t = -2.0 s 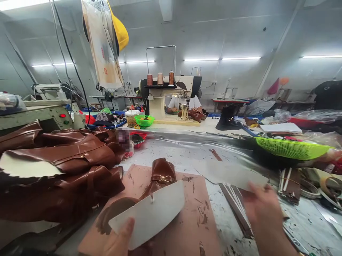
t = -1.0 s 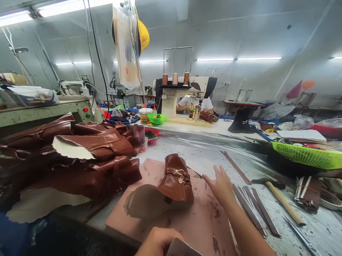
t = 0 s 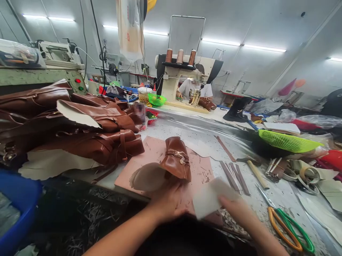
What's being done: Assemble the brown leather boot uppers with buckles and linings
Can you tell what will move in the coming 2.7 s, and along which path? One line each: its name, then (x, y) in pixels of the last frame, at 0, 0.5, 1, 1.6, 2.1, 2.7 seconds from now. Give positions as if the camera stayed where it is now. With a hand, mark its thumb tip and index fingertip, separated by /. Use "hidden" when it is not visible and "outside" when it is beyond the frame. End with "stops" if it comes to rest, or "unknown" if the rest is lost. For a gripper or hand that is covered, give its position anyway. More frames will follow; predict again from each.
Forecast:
brown leather boot upper with buckle: (168, 166) (167, 167) (167, 167) (172, 164) (176, 162) (176, 163)
white heel stiffener sheet: (213, 198) (206, 205) (197, 201) (181, 200) (180, 178) (182, 177)
left hand: (192, 217)/(187, 186) (191, 225)/(200, 209) (184, 205)/(190, 199) unknown
right hand: (221, 196)/(213, 191) (229, 210)/(209, 203) (206, 198)/(198, 182) (188, 192)/(182, 196) (183, 168)/(179, 159) (185, 173)/(180, 158)

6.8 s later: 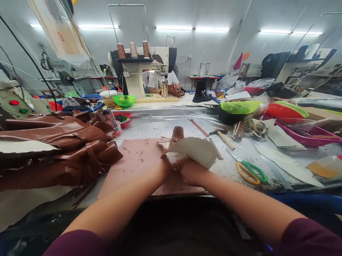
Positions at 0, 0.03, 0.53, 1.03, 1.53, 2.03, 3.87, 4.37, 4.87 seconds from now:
brown leather boot upper with buckle: (186, 147) (184, 147) (173, 146) (156, 145) (157, 147) (160, 151) (174, 130) stops
small bunch of brown strips: hidden hidden (209, 151) (209, 151) (209, 151) (209, 151) (218, 144) (211, 139) (213, 141)
right hand: (175, 173)/(175, 170) (175, 173)/(175, 171) (169, 166)/(162, 162) (171, 164)/(173, 144) (168, 163)/(169, 142) (173, 158)/(161, 156) (217, 150)/(217, 143) (220, 127)/(218, 126) (219, 119)/(221, 118)

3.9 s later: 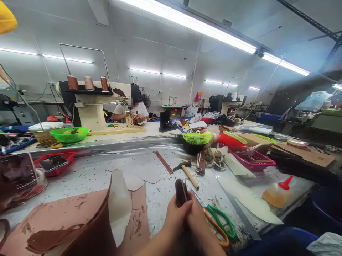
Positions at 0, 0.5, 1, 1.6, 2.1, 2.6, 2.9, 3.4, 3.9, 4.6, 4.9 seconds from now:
small bunch of brown strips: (182, 195) (173, 189) (177, 190) (172, 190) (178, 195) (186, 202) (197, 208) (179, 194) (198, 204) (219, 160) (213, 160)
thin rubber band: hidden hidden hidden (190, 173) (187, 195) (194, 197) (190, 207) (187, 194) hidden hidden hidden
left hand: (191, 199)/(187, 193) (178, 186)/(177, 183) (180, 191)/(178, 192) (184, 189)/(181, 190) (196, 215)/(191, 215) (188, 197)/(190, 196) (197, 218)/(196, 215) (183, 186)/(184, 192) (195, 206)/(196, 212) (201, 231)/(199, 203) (197, 228)/(200, 206)
right hand: (181, 205)/(181, 192) (185, 165)/(184, 163) (185, 153)/(187, 152) (189, 171)/(189, 166) (188, 202)/(182, 181) (198, 186)/(205, 190) (189, 216)/(189, 191) (197, 189)/(203, 191) (192, 205)/(193, 188) (221, 162)/(221, 162) (205, 157)/(207, 156)

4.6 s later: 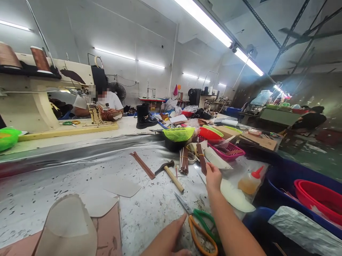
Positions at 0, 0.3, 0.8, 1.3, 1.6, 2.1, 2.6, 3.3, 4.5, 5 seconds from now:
thick bundle of brown strips with white backing: (184, 161) (184, 161) (164, 213) (159, 228) (158, 228) (149, 220) (148, 215) (161, 234) stops
left hand: outside/(187, 215) (187, 255)/(188, 220) (159, 200)/(159, 196) (164, 210)/(158, 204) (151, 202)/(149, 201) (147, 201)/(141, 198) (148, 211)/(137, 198) outside unknown
right hand: (204, 162)/(204, 161) (188, 158)/(190, 156) (181, 215)/(173, 202) (170, 225)/(166, 233) outside (174, 192)/(167, 176) (154, 229)/(147, 217) outside unknown

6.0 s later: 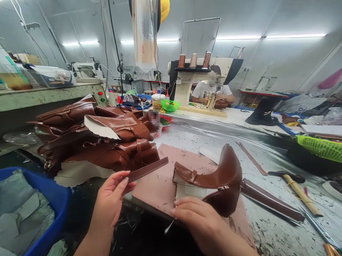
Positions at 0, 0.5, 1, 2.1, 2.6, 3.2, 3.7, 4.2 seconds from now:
brown leather boot upper with buckle: (214, 185) (209, 179) (213, 194) (213, 193) (213, 189) (213, 190) (214, 197) (213, 198)
single brown adhesive strip: (147, 169) (159, 177) (183, 206) (184, 208) (189, 215) (197, 216) (217, 206) (220, 211)
left hand: (132, 178)/(128, 173) (143, 184)/(139, 180) (173, 209)/(179, 200) (180, 217)/(181, 202) (186, 229)/(180, 224) (199, 235)/(193, 231) (205, 231)/(200, 227) (225, 231)/(220, 220)
right hand: (179, 225)/(164, 225) (195, 194)/(193, 197) (189, 212)/(196, 223) (192, 210)/(199, 220) (201, 216)/(207, 225) (208, 214)/(211, 223) (240, 201)/(245, 192) (233, 210)/(221, 196)

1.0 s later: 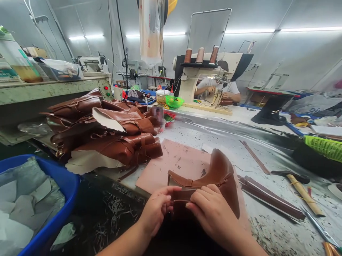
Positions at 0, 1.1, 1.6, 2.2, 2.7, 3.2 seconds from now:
single brown adhesive strip: (184, 195) (185, 197) (190, 203) (197, 205) (216, 197) (219, 202)
left hand: (174, 197)/(181, 190) (181, 204)/(183, 191) (186, 215)/(181, 212) (198, 221)/(192, 218) (204, 219)/(199, 215) (224, 219)/(219, 210)
right hand: (190, 200)/(195, 211) (193, 198)/(198, 208) (201, 205)/(207, 213) (208, 203)/(210, 212) (240, 193)/(245, 185) (232, 200)/(221, 188)

